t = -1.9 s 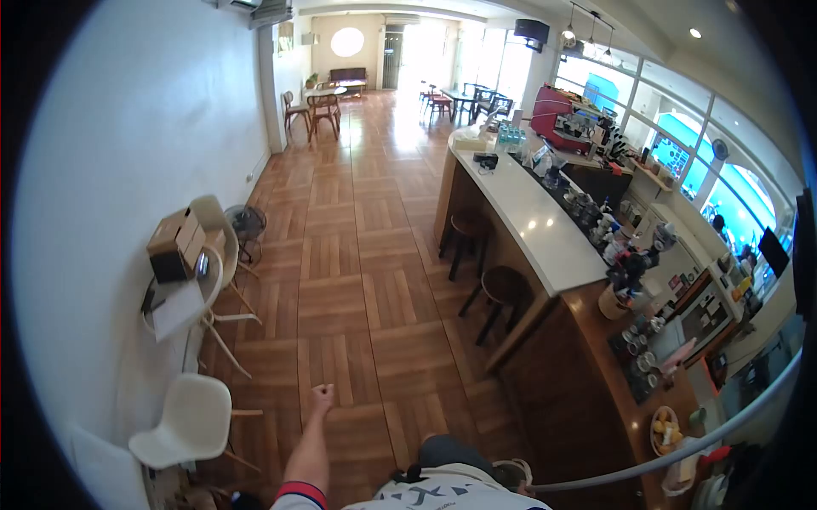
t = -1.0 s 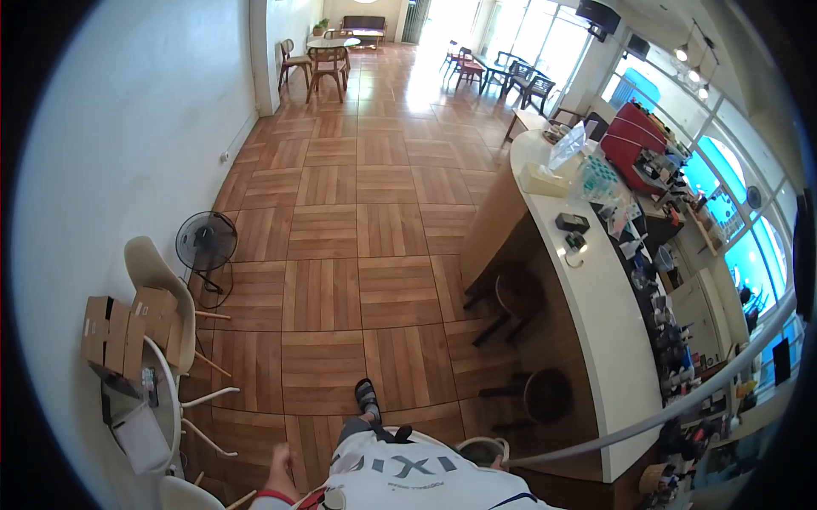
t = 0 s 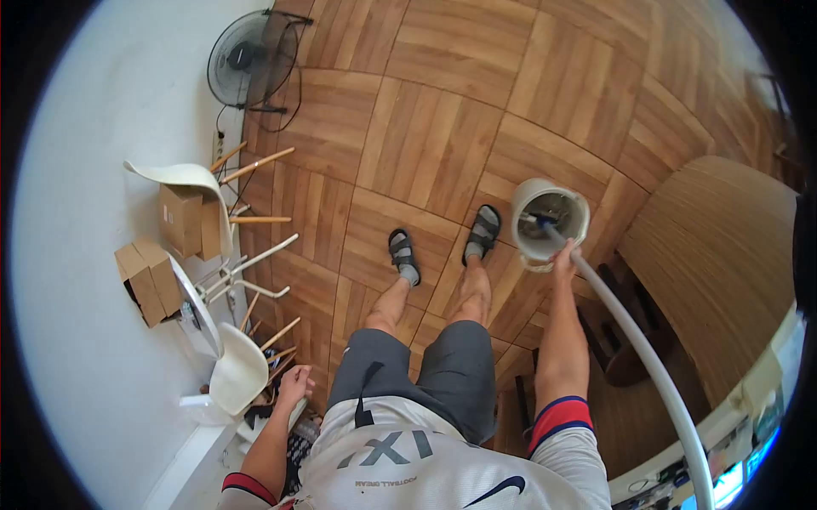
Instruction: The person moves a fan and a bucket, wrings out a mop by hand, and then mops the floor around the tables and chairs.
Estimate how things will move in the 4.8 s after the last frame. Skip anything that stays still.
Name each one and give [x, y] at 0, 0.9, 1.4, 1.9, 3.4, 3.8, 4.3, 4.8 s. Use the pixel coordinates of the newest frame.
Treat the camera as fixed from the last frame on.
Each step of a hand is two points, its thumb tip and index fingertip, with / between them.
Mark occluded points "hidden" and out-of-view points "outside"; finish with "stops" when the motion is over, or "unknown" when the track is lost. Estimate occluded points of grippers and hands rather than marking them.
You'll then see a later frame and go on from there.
black floor fan: [253, 60] [253, 60] [253, 60] hidden [493, 14] [489, 22] [489, 22] [481, 22]
pale plastic bucket: [549, 222] [550, 198] stops
string mop with silver handle: [634, 334] [622, 231] hidden hidden [534, 313] [549, 287] [517, 311] hidden
left hand: [307, 367]/[311, 369] [221, 209]/[228, 211] unknown
right hand: [572, 237]/[567, 245] [751, 313]/[753, 294] unknown

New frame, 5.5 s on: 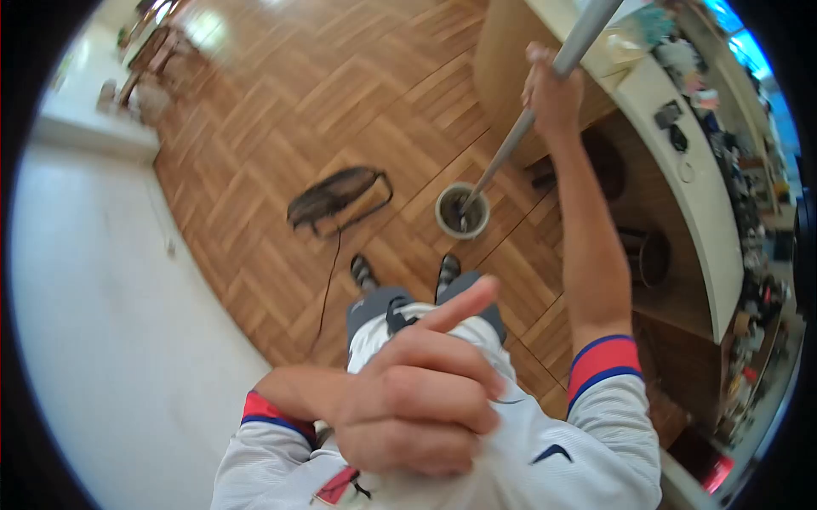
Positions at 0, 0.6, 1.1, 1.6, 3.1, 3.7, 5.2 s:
pale plastic bucket: [462, 210] [462, 210] [507, 437] [603, 344] outside [561, 503] [692, 451]
string mop with silver handle: [521, 127] [512, 192] [692, 373] [739, 226] outside outside [723, 434]
left hand: [477, 445]/[471, 435] [456, 390]/[459, 375] [464, 389]/[446, 374] [628, 213]/[618, 219] outside outside [702, 431]/[699, 429]
right hand: [531, 49]/[537, 74] [534, 129]/[542, 154] unknown

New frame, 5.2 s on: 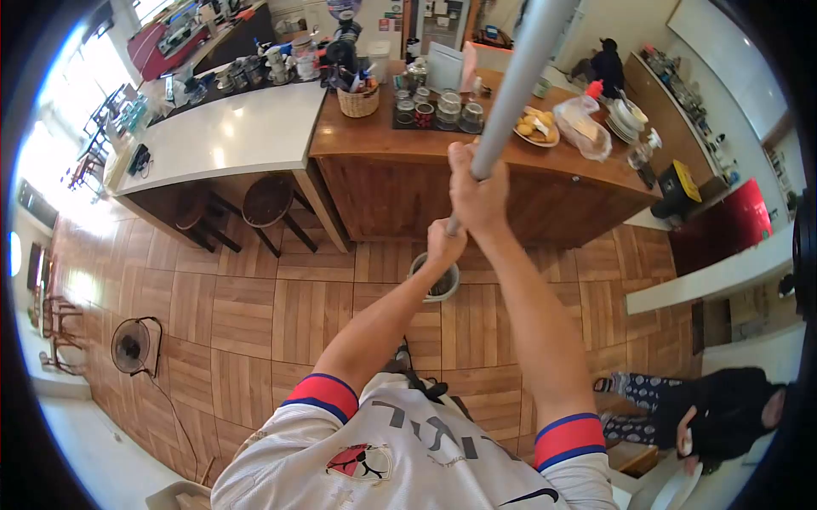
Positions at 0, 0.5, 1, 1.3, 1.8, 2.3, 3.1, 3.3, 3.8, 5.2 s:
pale plastic bucket: [435, 282] [414, 227] [504, 204] [514, 211] [436, 276] [436, 276] [436, 276] [436, 276] [431, 297] [424, 292]
string mop with silver handle: [488, 156] [507, 110] [482, 96] [496, 104] [520, 94] [437, 308] [462, 318] [458, 319] [456, 327] [462, 337]
left hand: [466, 225]/[460, 232] [476, 186]/[467, 200] [486, 169]/[481, 187] [499, 177]/[494, 187] [506, 179]/[492, 192] [444, 292]/[439, 294] [481, 320]/[483, 331] [481, 329]/[485, 340] [476, 336]/[482, 340] [438, 306]/[437, 314]
right hand: [457, 150]/[459, 180] [461, 89]/[474, 117] [488, 80]/[502, 102] [502, 99]/[509, 121] [514, 95]/[521, 118] [486, 248]/[472, 233] [446, 310]/[446, 311] [445, 315]/[447, 316] [443, 323]/[445, 328] [445, 315]/[448, 325]

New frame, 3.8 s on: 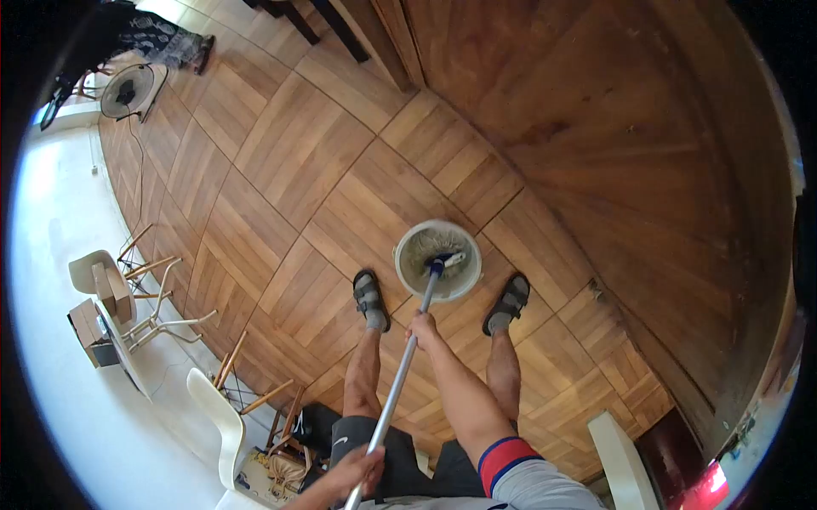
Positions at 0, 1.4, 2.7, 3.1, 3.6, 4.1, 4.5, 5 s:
string mop with silver handle: [405, 363] [405, 373] [422, 369] [419, 358] [405, 355] [404, 353] [410, 332] [445, 342]
left hand: [382, 447]/[384, 458] [430, 289]/[423, 290] [398, 374]/[424, 377] [422, 370]/[416, 359] [403, 360]/[399, 354] [389, 347]/[399, 343] [411, 330]/[396, 310] [444, 363]/[437, 319]
right hand: [414, 312]/[410, 321] [418, 320]/[407, 336] [461, 254]/[432, 253] [422, 248]/[417, 247] [426, 246]/[424, 250] [430, 246]/[438, 251] [430, 235]/[436, 241] [413, 256]/[405, 260]

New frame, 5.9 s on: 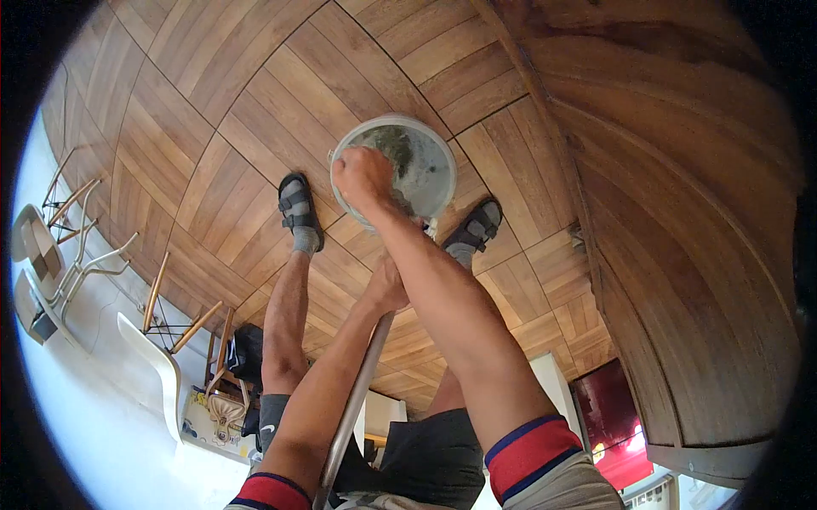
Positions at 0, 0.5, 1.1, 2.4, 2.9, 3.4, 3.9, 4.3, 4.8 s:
string mop with silver handle: [380, 331] [404, 355] [382, 347] [409, 261] [299, 387] hidden [91, 463] hidden hidden
left hand: [418, 280]/[428, 243] [399, 391]/[404, 323] [433, 288]/[419, 235] [422, 278]/[404, 227] outside unknown
right hand: [337, 160]/[348, 165] [331, 196]/[326, 201] [314, 185]/[325, 187] [323, 202]/[332, 204] [470, 117]/[455, 113] [152, 426]/[176, 360] [369, 497]/[397, 464] [113, 77]/[139, 54] unknown

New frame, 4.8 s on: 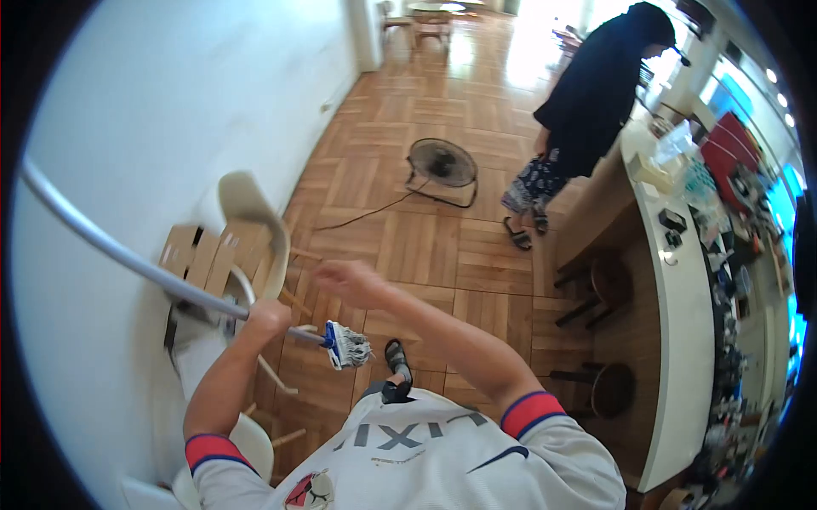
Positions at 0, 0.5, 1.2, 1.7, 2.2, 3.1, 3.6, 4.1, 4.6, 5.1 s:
string mop with silver handle: [217, 303] [249, 65] [355, 19] [421, 5] [457, 6] [512, 1] outside outside outside outside
left hand: [282, 324]/[280, 319] [310, 139]/[314, 134] [294, 108]/[295, 107] [318, 77]/[319, 78] [346, 63]/[346, 65] [423, 24]/[423, 26] [485, 7]/[487, 9] outside outside outside
right hand: [324, 283]/[322, 275] [267, 77]/[270, 80] [351, 11]/[352, 17] [413, 6]/[412, 9] [447, 12]/[446, 13] [505, 6]/[505, 8] outside outside [528, 20]/[528, 22] [532, 9]/[532, 10]

